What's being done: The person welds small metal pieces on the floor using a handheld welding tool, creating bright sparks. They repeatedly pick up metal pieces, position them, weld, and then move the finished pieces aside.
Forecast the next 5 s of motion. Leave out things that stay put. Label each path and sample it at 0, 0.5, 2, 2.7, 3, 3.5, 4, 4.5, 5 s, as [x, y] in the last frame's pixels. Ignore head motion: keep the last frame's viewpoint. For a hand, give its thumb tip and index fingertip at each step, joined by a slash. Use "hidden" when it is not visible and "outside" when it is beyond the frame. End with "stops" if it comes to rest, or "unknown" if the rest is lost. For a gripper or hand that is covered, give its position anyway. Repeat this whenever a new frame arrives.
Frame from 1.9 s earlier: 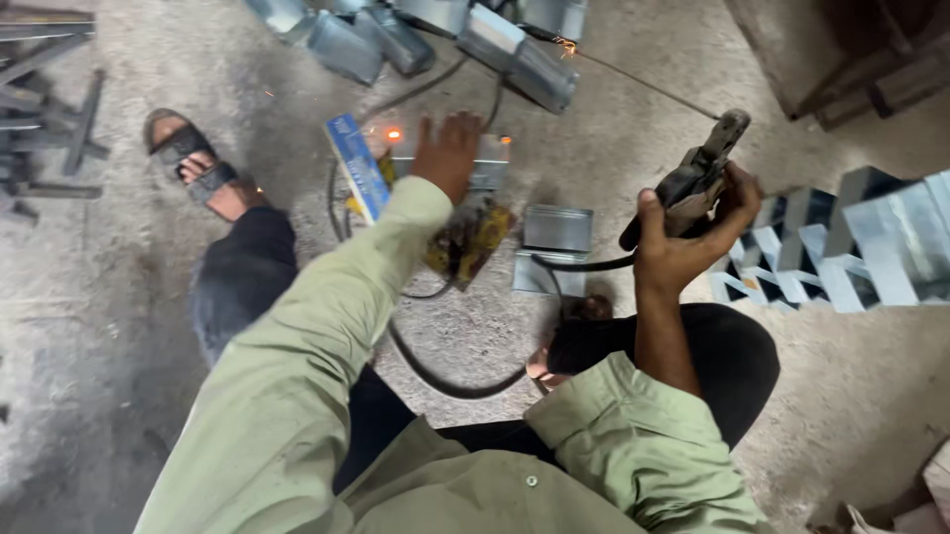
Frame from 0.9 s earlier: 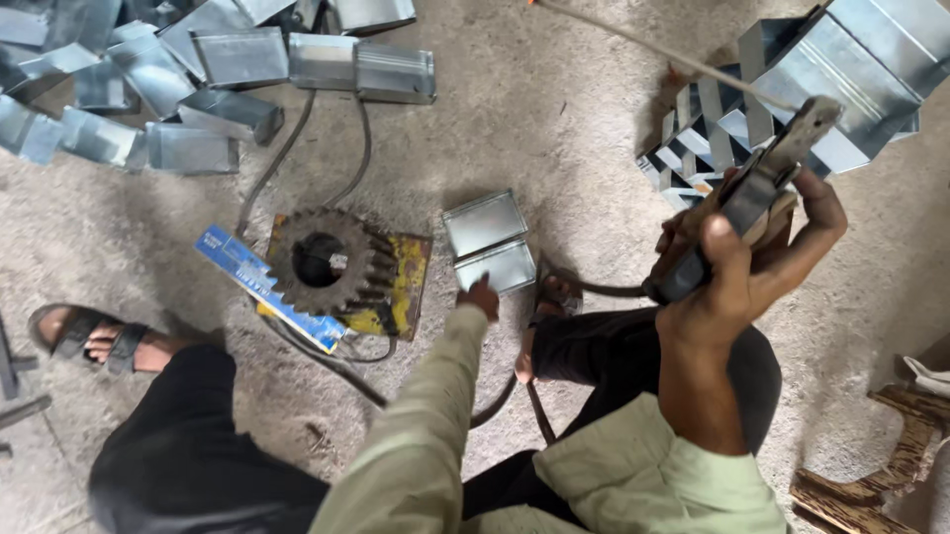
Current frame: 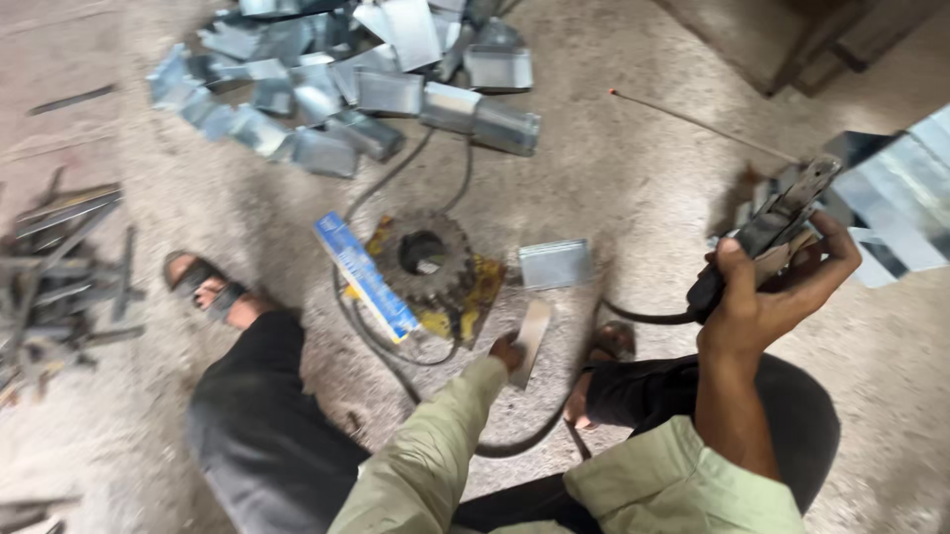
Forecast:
welding electrode holder: [764, 233] [615, 263] [514, 275] [515, 274] [605, 264] [435, 308] [426, 306] [424, 310] [549, 230]
folded sheet metal box: [530, 341] [427, 257] [403, 247] [409, 243] [412, 242] [412, 242] [412, 242] [412, 242] [424, 245]
left hand: [533, 348]/[523, 327] [434, 267]/[426, 221] [366, 267]/[351, 244] [359, 258]/[340, 240] [267, 231]/[253, 216] [200, 242]/[197, 221] [196, 244]/[198, 223] [204, 245]/[209, 225] [426, 255]/[399, 208]
right hand: [730, 247]/[817, 223] [580, 280]/[647, 239] [496, 295]/[525, 250] [505, 284]/[535, 249] [597, 246]/[611, 222] [422, 342]/[430, 277] [422, 339]/[423, 274] [417, 341]/[417, 277] [509, 262]/[568, 207]

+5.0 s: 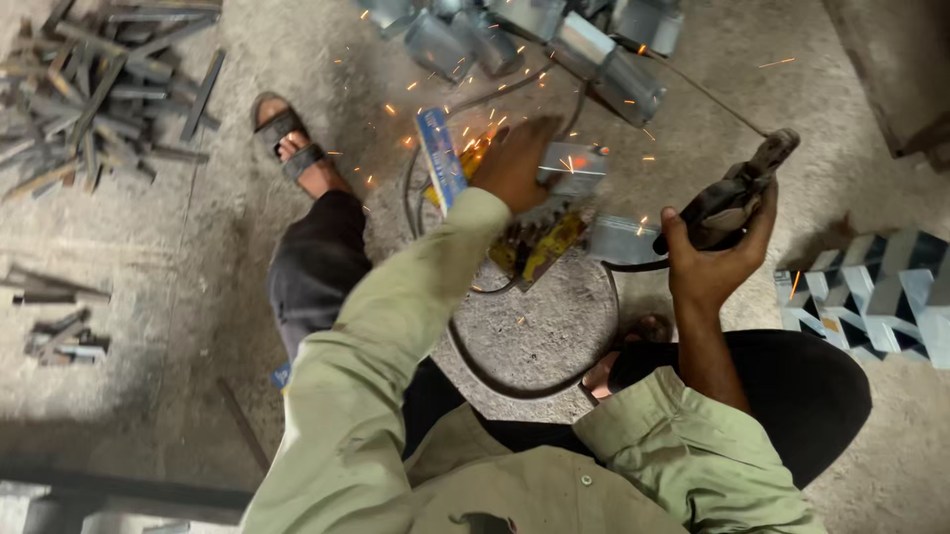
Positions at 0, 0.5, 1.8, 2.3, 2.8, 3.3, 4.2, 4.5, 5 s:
welding electrode holder: [727, 196] [764, 220] [664, 233] [664, 219] [663, 222] [670, 223] [573, 192] stops
folded sheet metal box: [561, 168] [537, 150] [523, 141] [516, 134] [521, 138] [521, 141] [550, 147] [554, 150] [558, 152]
left hand: [556, 178]/[556, 120] [537, 168]/[543, 151] [493, 208]/[510, 182] [492, 211]/[503, 193] [501, 211]/[510, 197] [498, 212]/[507, 199] [546, 215]/[540, 159] [549, 221]/[547, 163] [553, 211]/[538, 159]
right hand: [665, 213]/[760, 180] [698, 230]/[804, 200] [625, 257]/[694, 211] [625, 243]/[693, 200] [623, 245]/[685, 201] [629, 246]/[692, 202] [542, 231]/[587, 173] stops

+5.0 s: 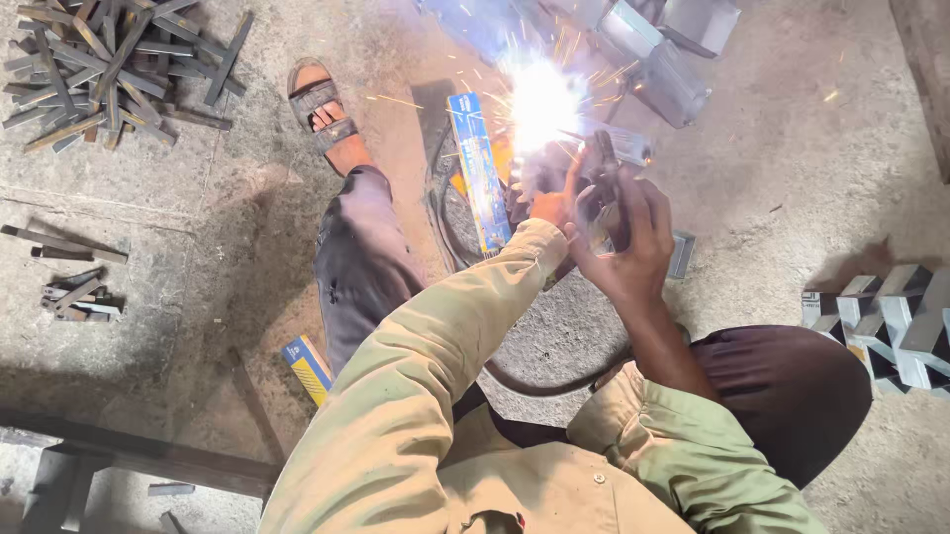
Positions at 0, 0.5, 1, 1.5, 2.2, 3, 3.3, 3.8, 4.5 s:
welding electrode holder: [604, 193] [717, 189] [852, 224] outside outside [770, 217] [696, 200] [673, 192] [673, 189]
folded sheet metal box: [591, 145] [590, 150] [570, 126] hidden hidden hidden hidden hidden hidden
folded sheet metal box: [678, 254] [678, 254] [678, 254] [678, 254] [623, 250] [575, 148] [569, 142] [542, 124] [542, 124]
left hand: [579, 205]/[569, 152] [591, 197]/[585, 186] [557, 98]/[558, 91] [656, 128]/[658, 109] [592, 294]/[598, 282] [537, 122]/[540, 113] [534, 122]/[537, 89] [492, 73]/[492, 48] [493, 63]/[493, 44]
right hand: [573, 225]/[626, 171] [657, 205]/[756, 173] [785, 233]/[895, 225] outside outside [728, 229]/[816, 203] [650, 223]/[735, 181] [633, 218]/[708, 169] [634, 210]/[705, 163]

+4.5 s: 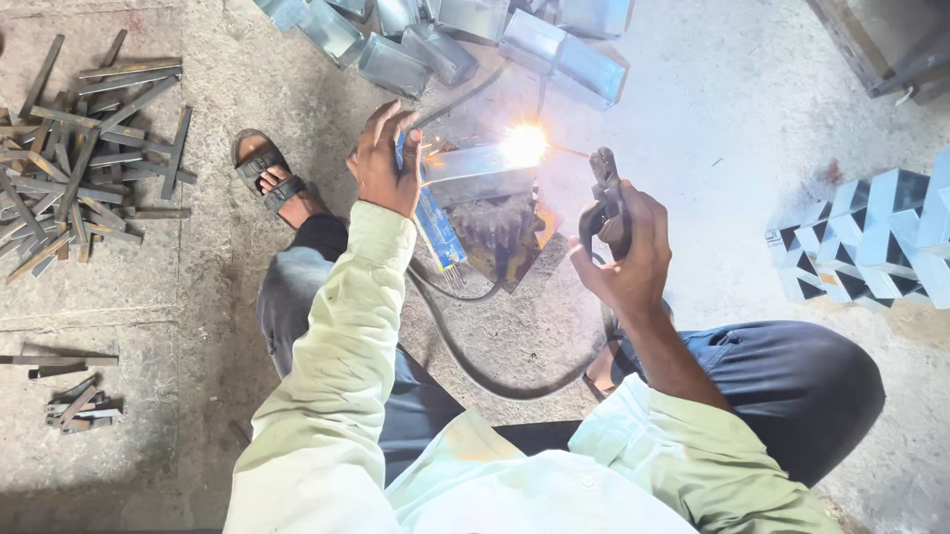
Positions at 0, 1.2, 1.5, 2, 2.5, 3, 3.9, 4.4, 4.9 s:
welding electrode holder: [606, 211] [665, 214] [665, 217] [644, 236] [644, 229] [642, 227] [670, 223] [656, 226] [642, 219]
folded sheet metal box: [478, 171] [503, 176] [501, 147] [501, 151] [504, 151] [504, 154] [501, 162] [529, 181] [522, 182]
left hand: [416, 133]/[412, 116] [505, 185]/[493, 131] [499, 147]/[484, 140] [492, 150]/[492, 153] [501, 148]/[502, 153] [502, 157]/[494, 158] [496, 196]/[509, 183] [510, 163]/[520, 153] [477, 107]/[478, 90]
right hand: [577, 237]/[626, 182] [620, 236]/[698, 190] [619, 240]/[701, 193] [610, 263]/[670, 210] [608, 252]/[666, 199] [612, 256]/[666, 204] [629, 248]/[698, 201] [621, 255]/[683, 203] [610, 245]/[664, 196]

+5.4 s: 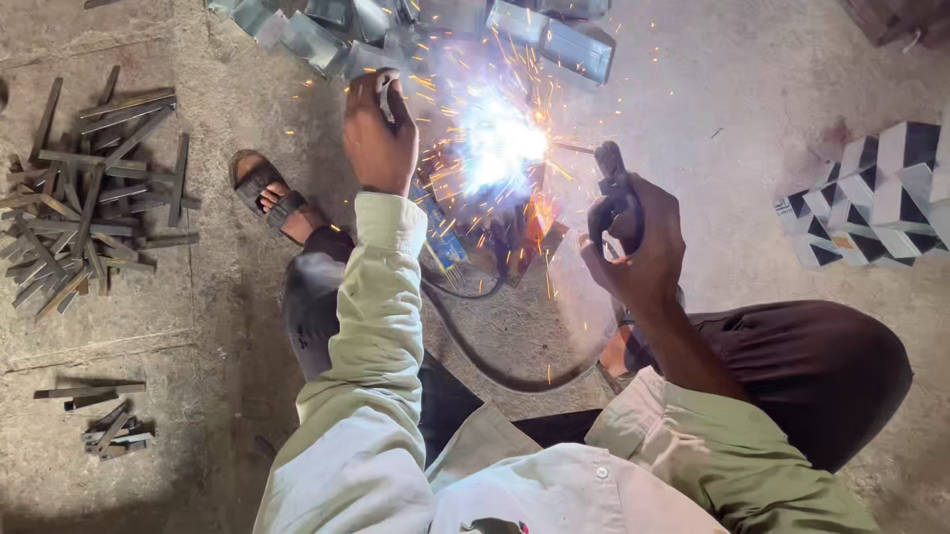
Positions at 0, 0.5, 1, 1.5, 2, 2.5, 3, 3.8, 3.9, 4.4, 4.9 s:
welding electrode holder: [615, 205] [665, 203] [677, 227] [648, 220] [644, 213] [638, 210] [698, 199] [735, 237] [732, 231] [650, 218] [510, 222]
folded sheet metal box: [490, 178] [490, 178] [485, 146] [493, 149] [490, 149] [492, 152] [490, 147] [430, 73] outside hidden hidden
left hand: [393, 85]/[390, 73] [397, 85]/[395, 66] [484, 143]/[463, 128] [486, 155]/[478, 158] [486, 152]/[481, 154] [486, 151]/[475, 146] [483, 153]/[477, 151] [432, 48]/[411, 46] outside [578, 275]/[574, 253] [516, 255]/[508, 231]
right hand: [591, 232]/[630, 181] [612, 235]/[678, 184] [615, 248]/[681, 193] [599, 250]/[652, 193] [603, 240]/[644, 189] [601, 242]/[643, 190] [638, 214]/[718, 168] [684, 221]/[707, 213] [676, 216]/[691, 215] [622, 225]/[645, 192] [902, 231]/outside

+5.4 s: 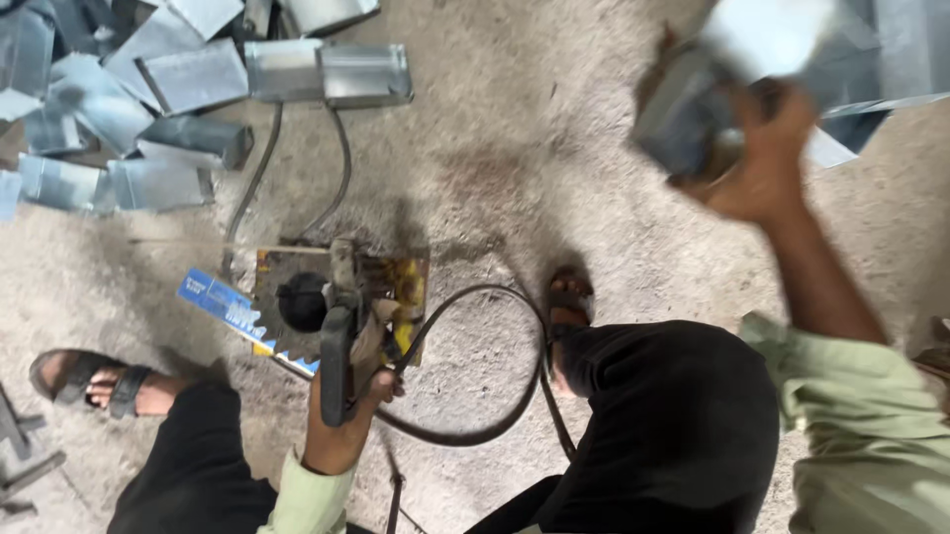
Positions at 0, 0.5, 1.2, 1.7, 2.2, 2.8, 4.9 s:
welding electrode holder: [343, 334] [409, 365] [527, 301] [723, 265] [819, 311] [784, 360] [784, 360]
folded sheet metal box: [693, 116] [513, 251] [540, 234] stops
folded sheet metal box: [764, 33] [505, 199] [513, 189] [513, 189] [513, 189] [513, 189] hidden
folded sheet metal box: hidden hidden hidden hidden [764, 65] [647, 118] [509, 170]
left hand: [388, 378]/[380, 353] [438, 417]/[421, 374] [526, 320]/[512, 320] [687, 306]/[687, 289] [692, 103]/[659, 92] [585, 150]/[597, 89] [565, 192]/[555, 166]
right hand: [672, 198]/[715, 88] [520, 289]/[497, 250] [714, 224]/[715, 218] [706, 286]/[690, 287] [789, 293]/[778, 305] [935, 145]/[884, 138] unknown

